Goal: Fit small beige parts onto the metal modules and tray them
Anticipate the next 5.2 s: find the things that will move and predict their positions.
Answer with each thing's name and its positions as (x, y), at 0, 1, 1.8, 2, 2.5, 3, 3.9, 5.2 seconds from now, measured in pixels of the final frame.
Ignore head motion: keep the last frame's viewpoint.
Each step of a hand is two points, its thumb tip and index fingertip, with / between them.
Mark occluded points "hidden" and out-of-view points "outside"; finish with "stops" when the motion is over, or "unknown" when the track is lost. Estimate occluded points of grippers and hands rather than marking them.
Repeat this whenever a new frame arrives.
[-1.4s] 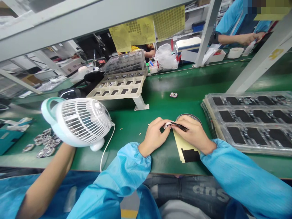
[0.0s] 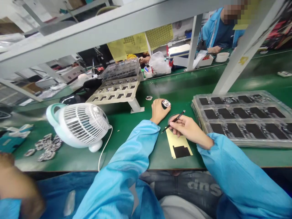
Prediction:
black tweezers: (173, 121) (187, 136) (187, 136) (187, 136) (189, 136) (189, 136) (189, 137) (195, 137)
small square metal module: (166, 104) (168, 136) (167, 135) (166, 135) (167, 135) (167, 134) stops
left hand: (168, 106)/(165, 101) (171, 142)/(173, 131) (170, 134)/(171, 131) (169, 133)/(171, 131) (169, 133)/(171, 130) (169, 132)/(171, 128) (168, 129)/(170, 125) (165, 126)/(169, 127)
right hand: (169, 122)/(170, 124) (182, 137)/(184, 137) (182, 138)/(179, 136) (182, 138)/(180, 136) (183, 138)/(181, 135) (182, 138)/(181, 135) (183, 139)/(183, 137) (191, 139)/(186, 140)

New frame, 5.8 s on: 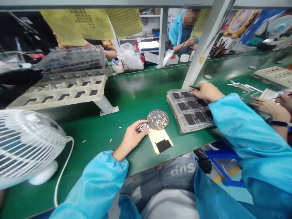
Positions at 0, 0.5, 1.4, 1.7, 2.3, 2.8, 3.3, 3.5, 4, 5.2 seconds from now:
black tweezers: (195, 88) (191, 92) (154, 121) (152, 121) (152, 120) (153, 118) stops
small square metal module: (145, 128) (144, 131) (140, 123) stops
small circuit board: hidden (183, 96) (146, 123) (146, 124) (144, 122) (146, 119) stops
left hand: (150, 129)/(148, 123) (143, 123)/(146, 124) (137, 121)/(140, 116) (139, 122)/(142, 115) (136, 120)/(140, 115) (143, 125)/(143, 116) (144, 127)/(143, 116) stops
right hand: (191, 94)/(195, 92) (183, 98)/(184, 95) (144, 127)/(149, 128) (144, 128)/(149, 130) (143, 126)/(147, 129) (145, 122)/(149, 128) (144, 122)/(150, 128) (144, 123)/(150, 128) (144, 124)/(149, 122) (145, 122)/(151, 126)

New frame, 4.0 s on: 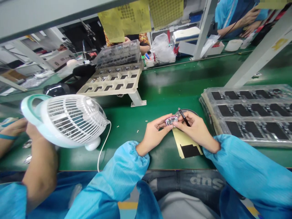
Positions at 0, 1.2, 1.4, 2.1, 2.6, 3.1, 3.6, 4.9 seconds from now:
left hand: (175, 127)/(173, 114) (174, 126)/(173, 114) (175, 127)/(174, 114) (174, 126)/(172, 114) (176, 126)/(174, 118) (176, 125)/(175, 123) (171, 126)/(174, 123) (167, 123)/(170, 122)
right hand: (173, 123)/(178, 121) (175, 121)/(180, 126) (175, 121)/(180, 126) (174, 121)/(179, 124) (174, 125)/(174, 125) (173, 125)/(176, 127) (178, 119)/(178, 121) (181, 117)/(179, 117)

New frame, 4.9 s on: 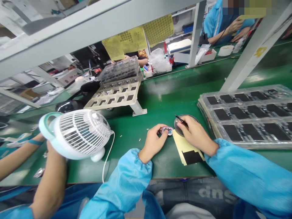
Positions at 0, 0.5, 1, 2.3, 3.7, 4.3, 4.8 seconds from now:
black tweezers: (182, 122) (181, 129) (181, 131) (180, 125) hidden hidden hidden
small square metal module: (167, 131) (170, 133) (171, 132) (190, 129) (169, 97) (165, 96) (165, 96)
left hand: (167, 130)/(170, 129) (170, 131)/(171, 130) (171, 130)/(173, 129) (169, 128)/(166, 128) (162, 105)/(159, 101) (164, 116)/(164, 117) (164, 117)/(165, 117)
right hand: (179, 124)/(178, 123) (175, 130)/(174, 129) (175, 131)/(176, 130) (177, 125)/(175, 125) (167, 151)/(170, 142) unknown

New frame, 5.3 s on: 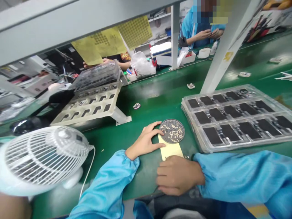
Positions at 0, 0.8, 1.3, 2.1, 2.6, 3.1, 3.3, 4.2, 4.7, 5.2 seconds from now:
black tweezers: hidden (157, 193) hidden hidden hidden hidden hidden hidden (160, 162) (159, 183)
left hand: (164, 144)/(163, 134) (164, 144)/(160, 137) (160, 138)/(156, 134) (160, 134)/(161, 126) (159, 134)/(161, 126) (159, 133)/(161, 125) (159, 133)/(161, 126) (159, 133)/(163, 126) (160, 134)/(163, 126) (162, 135)/(165, 127)

